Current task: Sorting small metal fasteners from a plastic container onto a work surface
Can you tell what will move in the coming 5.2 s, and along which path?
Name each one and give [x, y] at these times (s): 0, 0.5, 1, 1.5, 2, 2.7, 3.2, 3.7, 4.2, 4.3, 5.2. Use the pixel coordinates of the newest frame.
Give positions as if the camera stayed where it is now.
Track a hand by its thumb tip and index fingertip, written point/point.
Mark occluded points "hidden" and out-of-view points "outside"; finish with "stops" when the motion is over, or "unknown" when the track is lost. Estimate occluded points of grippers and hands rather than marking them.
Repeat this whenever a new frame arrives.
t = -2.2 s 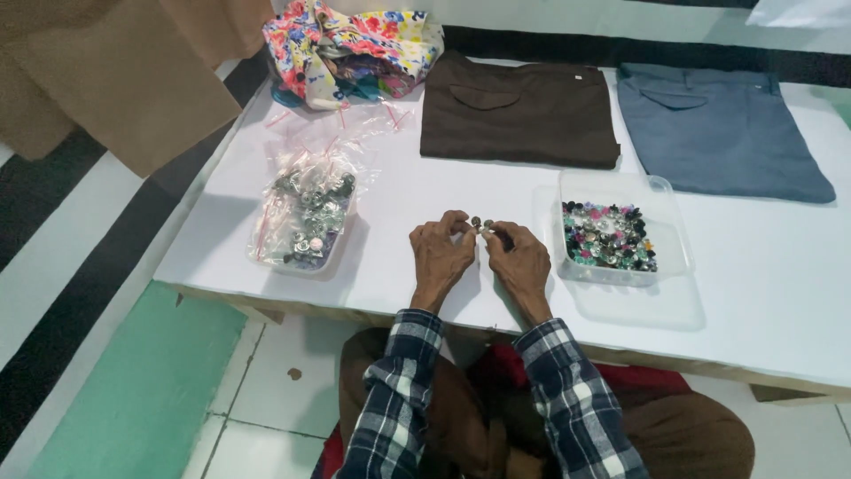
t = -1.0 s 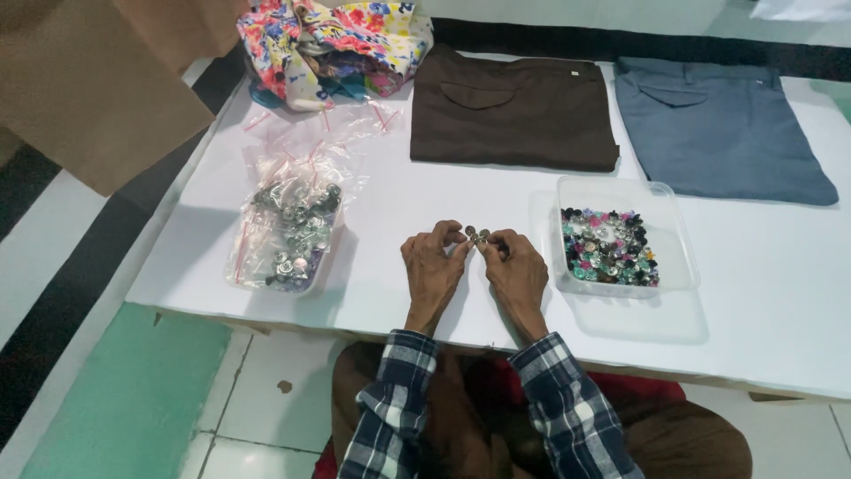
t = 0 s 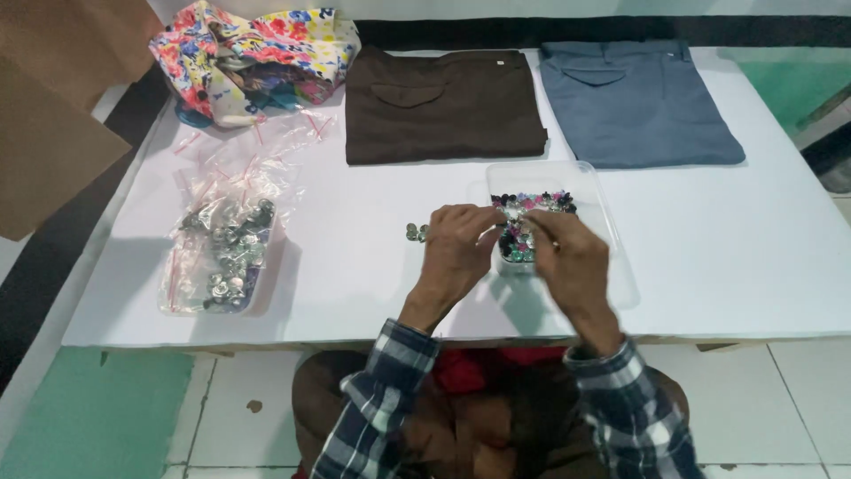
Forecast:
left hand: [497, 232]/[505, 217] [505, 238]/[517, 238] [508, 236]/[528, 220] [522, 212]/[537, 197] [527, 203]/[524, 194] [527, 206]/[526, 196] [525, 212]/[529, 203] [527, 211]/[533, 203] stops
right hand: [530, 226]/[527, 217] [555, 220]/[547, 215] [540, 228]/[534, 218] [550, 220]/[546, 217] [538, 226]/[524, 214] [549, 211]/[538, 202] [571, 235]/[561, 228] [580, 218]/[568, 217] [570, 196]/[558, 191] [587, 200]/[567, 198] [551, 212]/[546, 206]

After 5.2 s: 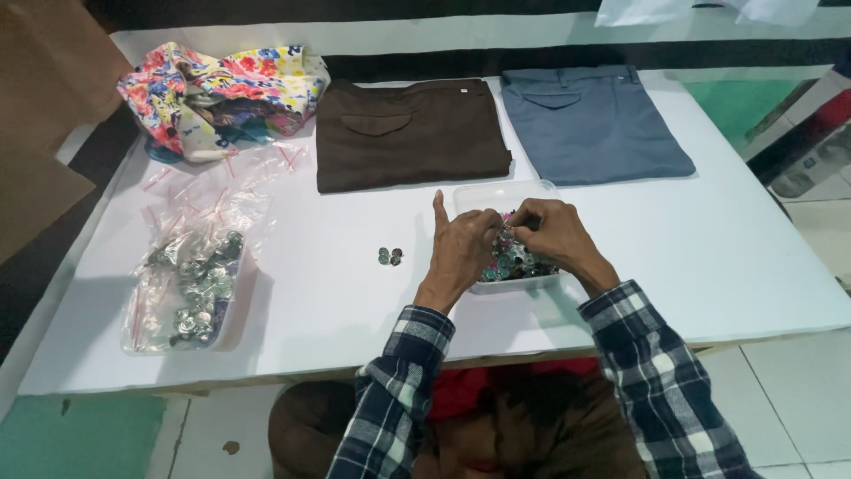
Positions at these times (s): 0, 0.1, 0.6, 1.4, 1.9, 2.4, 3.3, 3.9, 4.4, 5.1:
round silvery metal fastener: [505, 222] [504, 220] [432, 229] [388, 266] stops
left hand: [492, 233]/[499, 227] [495, 227]/[498, 221] [421, 237]/[422, 229] [378, 273]/[374, 262] [376, 274]/[367, 258] [382, 269]/[370, 253] [487, 251]/[491, 255] [492, 253]/[488, 248] [486, 247]/[497, 236] [486, 250]/[494, 252]
right hand: [512, 232]/[508, 226] [506, 228]/[504, 217] [429, 240]/[430, 226] [395, 268]/[392, 261] [395, 273]/[398, 256] [399, 285]/[396, 268] [529, 275]/[527, 262] [532, 239]/[521, 224] [523, 264]/[513, 259] [519, 263]/[515, 255]

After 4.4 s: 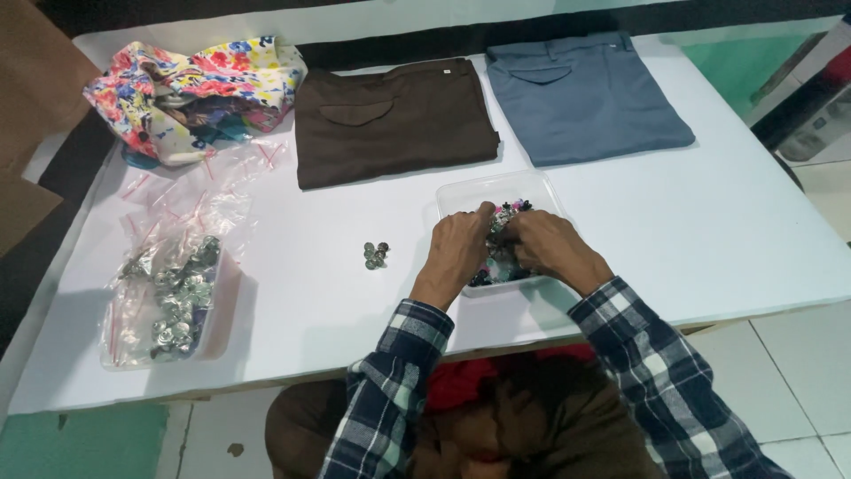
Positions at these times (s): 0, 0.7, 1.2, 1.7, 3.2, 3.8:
right hand: [516, 249]/[506, 244] [512, 248]/[507, 239] [516, 246]/[507, 231] [514, 237]/[506, 234] [512, 229]/[503, 224] [498, 229]/[495, 211]

